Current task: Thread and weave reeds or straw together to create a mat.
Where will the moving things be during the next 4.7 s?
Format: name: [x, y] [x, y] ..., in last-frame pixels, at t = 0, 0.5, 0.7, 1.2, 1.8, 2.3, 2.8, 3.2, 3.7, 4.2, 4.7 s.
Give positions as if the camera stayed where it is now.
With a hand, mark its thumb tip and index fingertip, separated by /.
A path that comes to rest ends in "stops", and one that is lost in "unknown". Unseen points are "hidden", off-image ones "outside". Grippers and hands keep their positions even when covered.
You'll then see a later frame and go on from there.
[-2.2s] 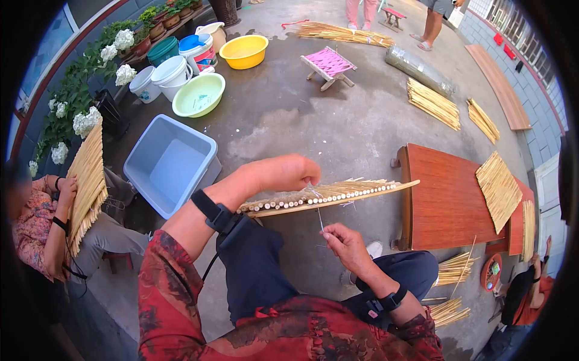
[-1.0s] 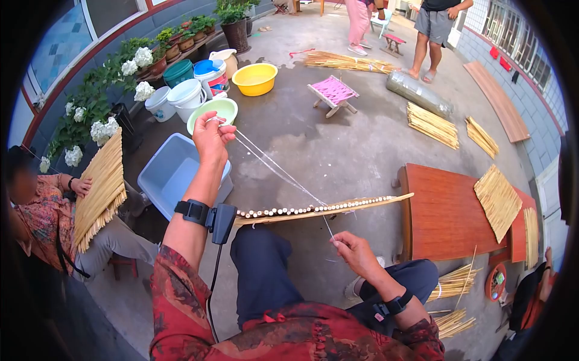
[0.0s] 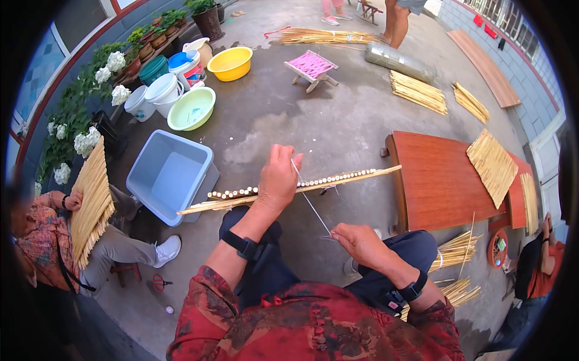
partly woven reed mat: [299, 188] [296, 182] [299, 184] [301, 183] [300, 179] [302, 180] [312, 181] [312, 179] [307, 176] [305, 177] [312, 174]
white string with needle: [313, 208] [366, 219] [379, 223] [375, 225] [304, 206] [327, 178] [315, 179] [316, 177] [302, 179] [316, 201] [335, 178]
left hand: [300, 156]/[291, 149] [291, 146]/[289, 141] [293, 149]/[292, 145] [301, 149]/[297, 148] [298, 145]/[296, 147] [286, 141]/[288, 145] [285, 140]/[288, 145] [286, 140]/[288, 144] [284, 136]/[288, 140] [287, 138]/[287, 143] [290, 141]/[289, 140]
right hand: [341, 244]/[341, 240] [441, 265]/[441, 267] [467, 265]/[466, 267] [477, 232]/[478, 227] [321, 197]/[318, 193] [317, 192]/[313, 193] [307, 183]/[300, 183] [295, 184]/[291, 183] [296, 182]/[294, 187] [335, 209]/[335, 211] [377, 185]/[363, 185]

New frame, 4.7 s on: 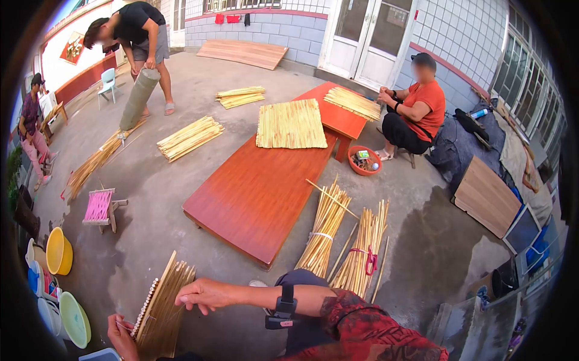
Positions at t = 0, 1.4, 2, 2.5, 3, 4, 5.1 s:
white string with needle: [163, 316] [195, 315] [193, 316] [194, 312] [196, 313] [195, 313] [187, 317]
left hand: [118, 319]/[120, 316] [109, 316]/[108, 313] [109, 314]/[116, 319] [109, 313]/[115, 318] stops
right hand: [185, 295]/[181, 302] [207, 272]/[202, 277] [203, 269]/[198, 274] [201, 270]/[196, 275] [200, 269]/[196, 274] [202, 270]/[198, 275] [190, 278]/[188, 284]

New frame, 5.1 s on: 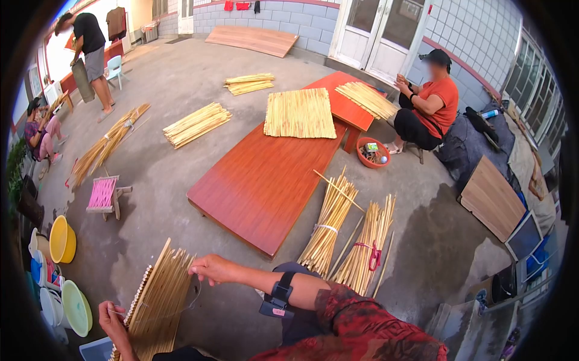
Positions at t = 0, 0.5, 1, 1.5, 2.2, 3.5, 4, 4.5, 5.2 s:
partly woven reed mat: [160, 300] [159, 300] [147, 316] [148, 308] [154, 305] [151, 307] [154, 303] stops
white string with needle: [188, 307] [189, 309] [176, 320] [187, 275] [203, 297] [210, 316] [210, 312] [206, 312] [212, 309]
right hand: [193, 267]/[191, 274] [194, 269]/[192, 275] [176, 297]/[175, 303] [218, 192]/[206, 195] [230, 214]/[221, 215] [223, 258]/[220, 261] [196, 259]/[191, 263] [252, 251]/[247, 250] [243, 267]/[243, 264]

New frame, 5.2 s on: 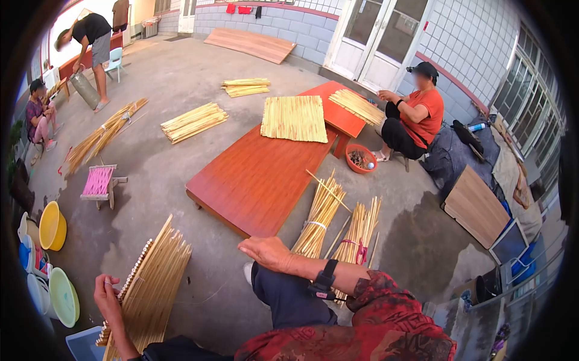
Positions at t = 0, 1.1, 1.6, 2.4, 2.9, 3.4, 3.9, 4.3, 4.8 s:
partly woven reed mat: [154, 287] [151, 289] [150, 288] [130, 308] [130, 302] [133, 304] [136, 303] [141, 309] [138, 301]
white string with needle: [213, 293] [219, 292] [199, 303] [150, 314] [132, 298] [135, 311] [156, 321] [133, 290] [127, 316]
left hand: [105, 279]/[109, 279] [105, 278]/[109, 278] [106, 279]/[110, 277] [104, 276]/[107, 274] [104, 276]/[107, 274] [110, 279]/[109, 276] [116, 282]/[115, 278] [133, 308]/[124, 286] [131, 299]/[120, 294]
right hand: [244, 252]/[244, 250] [238, 255]/[240, 254] [179, 282]/[182, 289] [154, 286]/[149, 288] [136, 298]/[137, 298] [149, 330]/[151, 327] [163, 320]/[166, 323] [137, 270]/[137, 284] [133, 334]/[142, 341]

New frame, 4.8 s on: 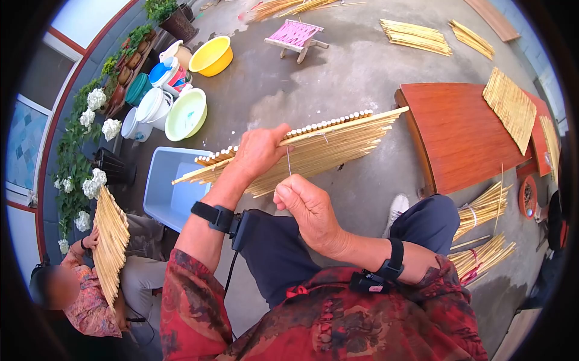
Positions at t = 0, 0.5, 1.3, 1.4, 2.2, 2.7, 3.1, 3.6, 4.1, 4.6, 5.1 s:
partly woven reed mat: [299, 153] [294, 147] [300, 155] [302, 156] [321, 114] [320, 156] [317, 171] [328, 159] [352, 155] [349, 146] [346, 136]
white string with needle: [289, 164] [305, 156] [379, 156] [379, 160] [340, 140] [325, 144] [318, 155] [319, 159] [354, 153] [351, 143] [337, 137]
left hand: [291, 147]/[282, 136] [287, 146]/[287, 124] [269, 160]/[258, 145] [272, 161]/[258, 148] [274, 124]/[266, 116] [285, 164]/[276, 150] [287, 175]/[279, 150] [304, 169]/[298, 148] [333, 166]/[331, 145] [325, 152]/[321, 129] [315, 139]/[313, 117]
right hand: [279, 189]/[280, 201] [340, 166]/[331, 171] [421, 162]/[415, 156] [416, 167]/[409, 161] [368, 143]/[366, 140] [338, 152]/[335, 147] [328, 157]/[328, 157] [329, 164]/[330, 164] [361, 152]/[361, 149] [355, 146]/[353, 146] [349, 144]/[349, 147]

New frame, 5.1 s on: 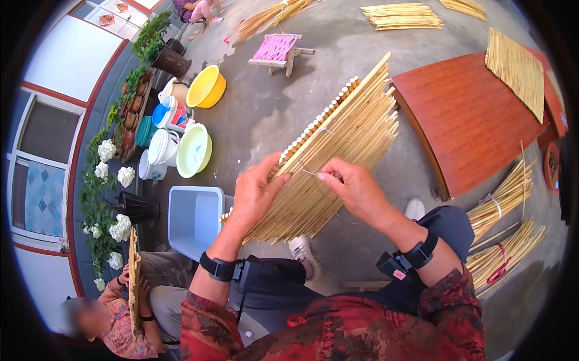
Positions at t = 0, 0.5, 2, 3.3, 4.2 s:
partly woven reed mat: [321, 167] [310, 167] [319, 160] [315, 160] [310, 151]
white string with needle: [309, 172] [308, 182] [305, 162] [294, 159] [282, 146]
left hand: [287, 178]/[282, 155] [286, 172]/[280, 148] [283, 168]/[275, 146] [280, 167]/[275, 146] [273, 151]/[268, 136]
right hand: [322, 178]/[326, 179] [319, 197]/[321, 195] [315, 170]/[313, 164] [305, 165]/[308, 163] [292, 154]/[286, 142]

